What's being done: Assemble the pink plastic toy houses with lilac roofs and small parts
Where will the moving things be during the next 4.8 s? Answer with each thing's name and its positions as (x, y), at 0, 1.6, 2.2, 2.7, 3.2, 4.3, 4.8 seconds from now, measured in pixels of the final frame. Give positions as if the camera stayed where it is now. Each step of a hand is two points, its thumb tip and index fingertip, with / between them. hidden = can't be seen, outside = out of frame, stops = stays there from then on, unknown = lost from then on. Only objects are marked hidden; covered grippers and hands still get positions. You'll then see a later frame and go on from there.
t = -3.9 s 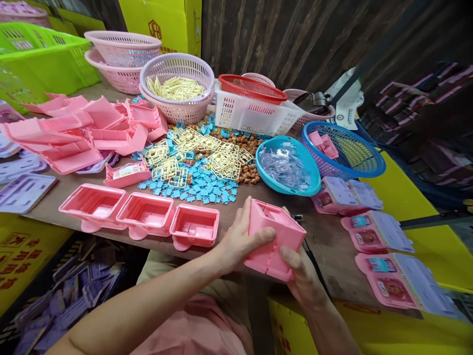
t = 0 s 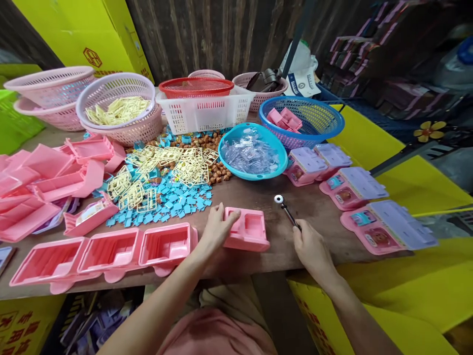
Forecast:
pink toy house body: hidden (252, 245) (239, 239) (238, 237) (241, 239) (238, 221) (239, 238)
small black-handled hammer: (288, 214) (306, 238) (272, 229) (261, 246) (284, 217) (287, 207) (287, 207)
right hand: (296, 229)/(291, 229) (314, 260)/(298, 239) (283, 242)/(269, 233) (280, 259)/(264, 246) (288, 234)/(278, 220) (236, 241)/(258, 200) (256, 253)/(262, 211)

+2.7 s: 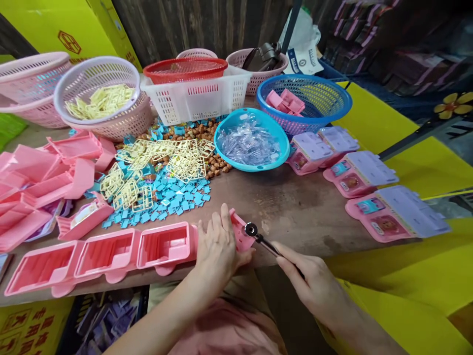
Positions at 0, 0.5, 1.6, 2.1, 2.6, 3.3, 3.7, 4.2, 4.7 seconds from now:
pink toy house body: (239, 233) (240, 237) (232, 226) (223, 255) (214, 248) (204, 235) (195, 226) (188, 222) (188, 222)
pink toy house body: (166, 247) (166, 247) (166, 247) (166, 247) (166, 247) (182, 244) (188, 235) (193, 233) (193, 233)
pink toy house body: (107, 254) (107, 254) (107, 254) (107, 254) (107, 254) (131, 249) (140, 241) stops
pink toy house body: (44, 270) (44, 270) (44, 270) (44, 270) (44, 270) (69, 259) (78, 257) (90, 254) (90, 254)
small black-handled hammer: (264, 243) (288, 211) (290, 196) stops
left hand: (245, 247)/(225, 204) (247, 253)/(232, 200) (212, 207)/(239, 217) (211, 228)/(228, 210) (111, 243)/(101, 222) (124, 246)/(123, 227) (127, 232)/(116, 219) (122, 183)/(124, 176) (133, 167)/(139, 169)
right hand: (285, 255)/(267, 241) (292, 228)/(281, 213) (237, 240)/(260, 196) (259, 253)/(264, 206) (233, 253)/(243, 210) (212, 245)/(198, 227) (208, 231)/(204, 210) (182, 166)/(184, 155) (183, 168)/(176, 156)

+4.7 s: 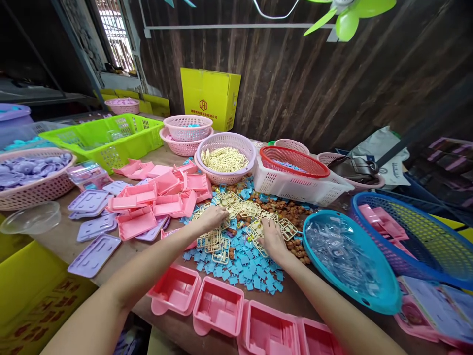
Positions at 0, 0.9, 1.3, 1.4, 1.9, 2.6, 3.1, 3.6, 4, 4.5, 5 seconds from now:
bunch of cream plastic frames: (259, 231) (254, 226) (251, 235) (251, 236) (251, 241) (232, 244) (217, 259) (216, 264) (208, 274) (249, 266) (269, 263)
left hand: (223, 216)/(226, 220) (212, 236)/(216, 226) (206, 242)/(209, 231) (207, 239)/(207, 232) (215, 237)/(206, 231) (187, 231)/(187, 229) (178, 237)/(175, 236) (180, 228)/(176, 232) (220, 253)/(219, 266) (231, 239)/(245, 240) (253, 240)/(262, 240)
right hand: (260, 239)/(259, 224) (252, 221)/(255, 208) (251, 233)/(249, 227) (251, 235)/(250, 232) (252, 240)/(250, 238) (236, 247)/(232, 232) (222, 261)/(218, 263) (225, 265)/(217, 265) (222, 274)/(206, 271) (253, 266)/(253, 262) (272, 258)/(266, 250)

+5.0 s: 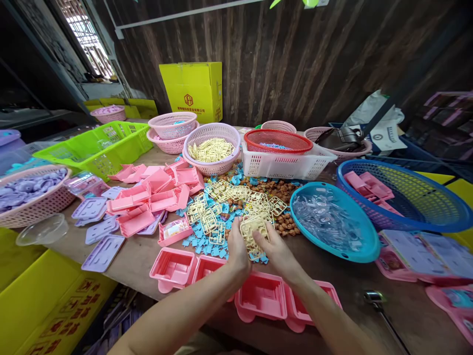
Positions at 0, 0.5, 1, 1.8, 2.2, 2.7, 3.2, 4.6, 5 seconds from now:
bunch of cream plastic frames: (253, 235) (289, 239) (288, 245) (306, 298) (306, 297) (304, 291) (308, 296) (319, 297) (306, 292)
left hand: (238, 218)/(249, 217) (248, 221)/(243, 213) (245, 217)/(240, 220) (295, 318)/(300, 275) (294, 317)/(298, 283) (297, 310)/(292, 277) (306, 304)/(299, 289) (304, 290)/(300, 286) (236, 244)/(241, 241)
right hand: (252, 228)/(251, 225) (286, 234)/(282, 224) (284, 243)/(278, 230) (316, 302)/(302, 292) (320, 295)/(307, 289) (324, 292)/(309, 286) (321, 296)/(309, 294) (319, 271)/(311, 266) (267, 218)/(257, 214)

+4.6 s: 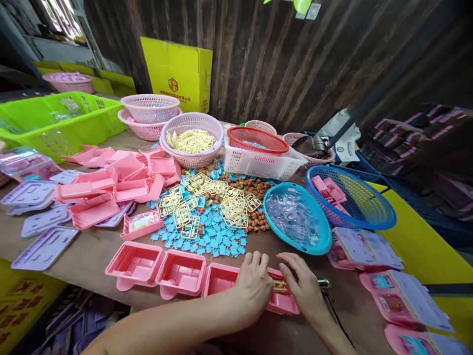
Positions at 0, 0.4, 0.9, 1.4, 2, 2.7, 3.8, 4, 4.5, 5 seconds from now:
bunch of cream plastic frames: (279, 286) (267, 282) stops
bunch of cream plastic frames: hidden hidden (229, 212) (217, 204) (220, 221) (216, 215) (241, 209) (221, 213) (166, 242) (166, 248)
left hand: (267, 280)/(264, 276) (208, 238)/(213, 235) (193, 230)/(194, 231) (194, 200)/(192, 211) (177, 204)/(185, 194) (203, 174)/(199, 172) (214, 202)/(215, 204) (207, 212)/(209, 213) (146, 220)/(149, 216) (142, 217)/(144, 217)
right hand: (282, 262)/(276, 258) (241, 213)/(233, 209) (235, 202)/(229, 203) (219, 200)/(213, 199) (219, 216)/(218, 217) (213, 213)/(212, 213) (240, 205)/(237, 205) (218, 208)/(217, 205) (169, 245)/(158, 233) (169, 249)/(156, 243)

